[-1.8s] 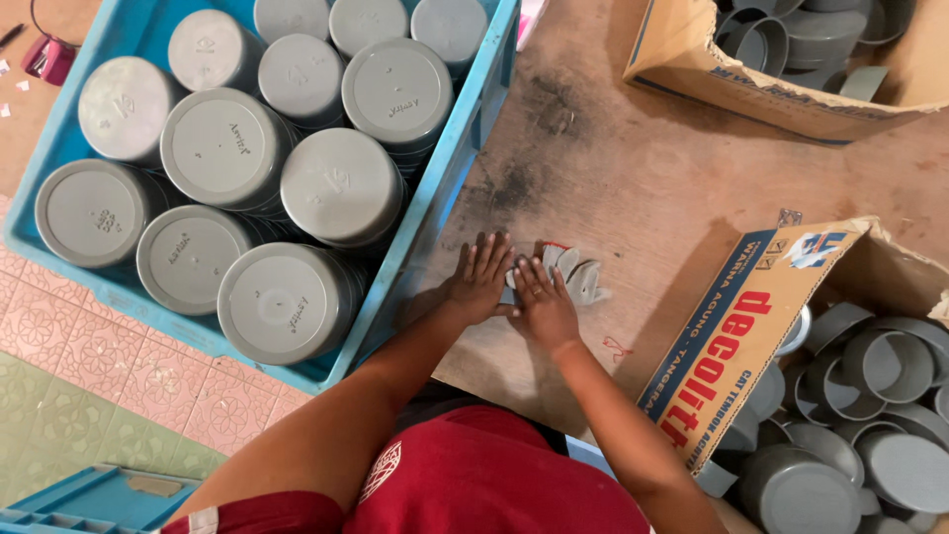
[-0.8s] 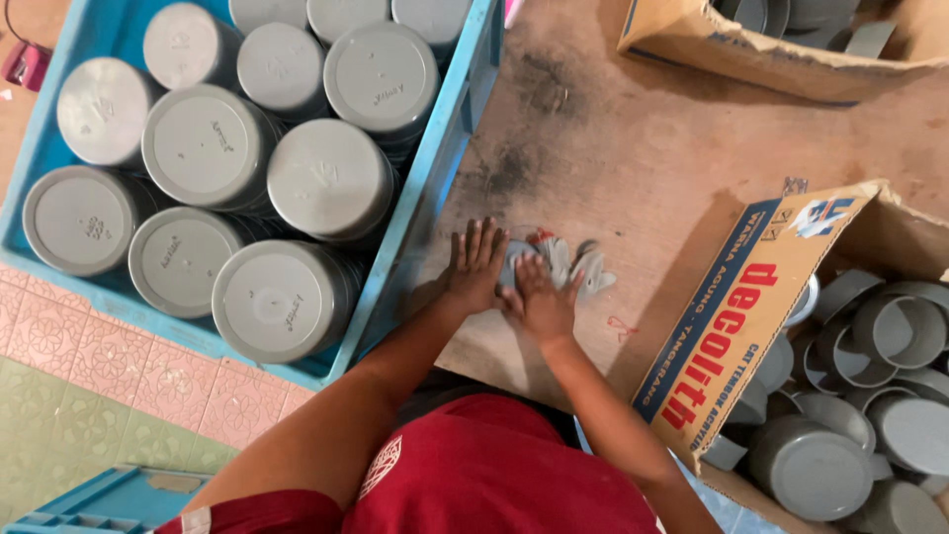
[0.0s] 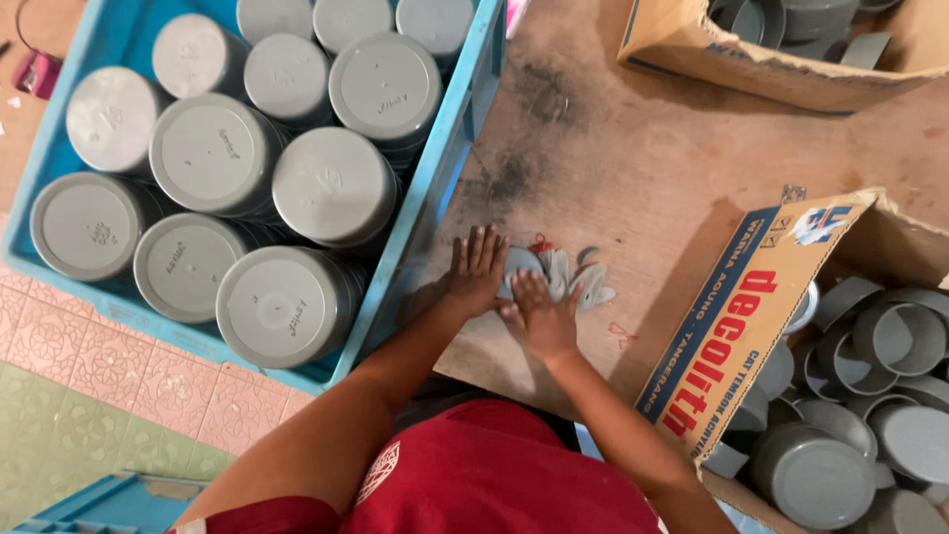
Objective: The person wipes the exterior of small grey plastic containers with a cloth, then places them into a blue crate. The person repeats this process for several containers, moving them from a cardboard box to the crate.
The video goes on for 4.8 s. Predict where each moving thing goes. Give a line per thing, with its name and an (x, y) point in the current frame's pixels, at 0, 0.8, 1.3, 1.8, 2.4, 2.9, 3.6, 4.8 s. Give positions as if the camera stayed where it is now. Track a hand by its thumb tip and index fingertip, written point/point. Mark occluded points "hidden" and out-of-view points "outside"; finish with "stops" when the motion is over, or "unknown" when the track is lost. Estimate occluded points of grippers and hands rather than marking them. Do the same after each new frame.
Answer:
left hand: (511, 306)/(506, 238) (504, 307)/(518, 242) (519, 307)/(520, 221) (517, 296)/(508, 223) (512, 298)/(502, 230) (501, 305)/(516, 235) (501, 274)/(496, 234) (508, 281)/(496, 243)
right hand: (507, 305)/(511, 275) (495, 323)/(505, 287) (504, 306)/(513, 271) (511, 271)/(520, 243) (505, 273)/(516, 240) (500, 282)/(512, 251) (500, 305)/(507, 278) (499, 282)/(513, 253)

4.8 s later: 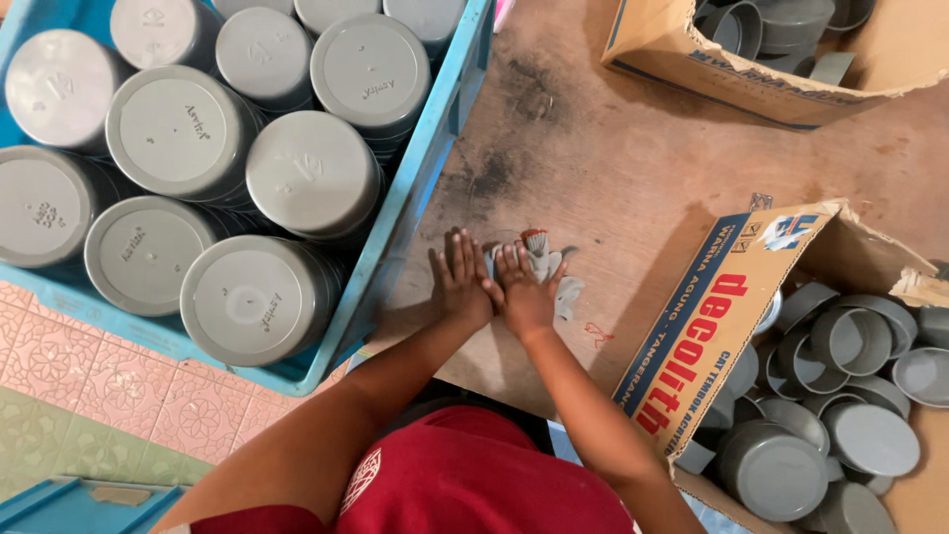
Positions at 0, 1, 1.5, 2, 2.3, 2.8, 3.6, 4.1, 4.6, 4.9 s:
left hand: (490, 278)/(479, 240) (504, 306)/(482, 235) (489, 274)/(487, 237) (507, 320)/(487, 236) (495, 306)/(488, 238) (483, 296)/(510, 226) (495, 297)/(496, 220) (501, 281)/(497, 222) (497, 275)/(500, 223) (496, 283)/(496, 223)
right hand: (482, 279)/(496, 251) (490, 290)/(501, 258) (472, 310)/(479, 272) (493, 320)/(490, 291) (488, 295)/(496, 262) (483, 301)/(489, 271) (490, 293)/(493, 263) (491, 300)/(493, 270) (482, 289)/(489, 260) (481, 270)/(491, 242)

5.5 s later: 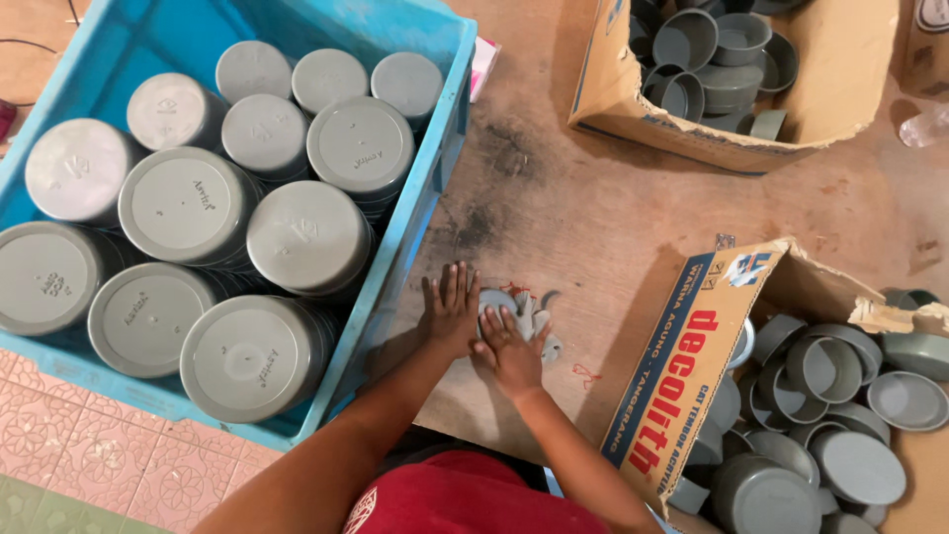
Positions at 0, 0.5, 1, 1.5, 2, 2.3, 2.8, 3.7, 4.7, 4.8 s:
grey wiping cloth: (529, 323) (530, 327) (531, 325) (534, 318) (537, 323) (531, 311) (523, 300) (526, 304) stops
left hand: (487, 329)/(478, 270) (489, 350)/(490, 275) (488, 348)/(477, 269) (493, 348)/(484, 269) (481, 305)/(483, 273) (481, 328)/(492, 279) (486, 344)/(491, 265) (482, 343)/(495, 266) (486, 343)/(492, 263) (487, 349)/(492, 264)
right hand: (475, 342)/(478, 315) (479, 357)/(483, 325) (478, 354)/(481, 324) (485, 335)/(489, 309) (484, 346)/(490, 320) (483, 329)/(494, 297) (471, 318)/(480, 290) (478, 327)/(487, 295) (481, 345)/(477, 320) (491, 339)/(491, 312)

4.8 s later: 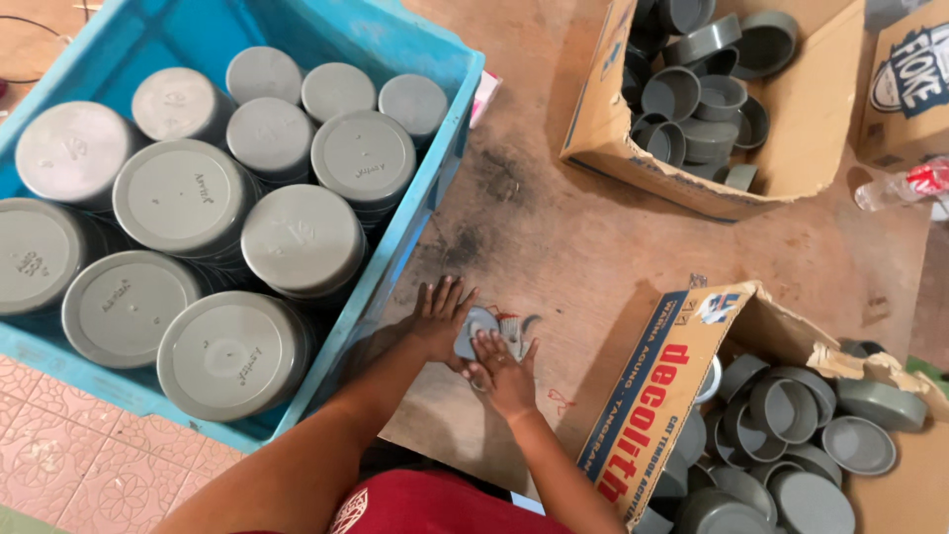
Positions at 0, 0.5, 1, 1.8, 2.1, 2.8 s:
right hand: (469, 362)/(471, 334) (458, 337)/(468, 309) (463, 347)/(474, 318) (466, 344)/(480, 313) (457, 379)/(464, 343) (462, 360)/(476, 328)

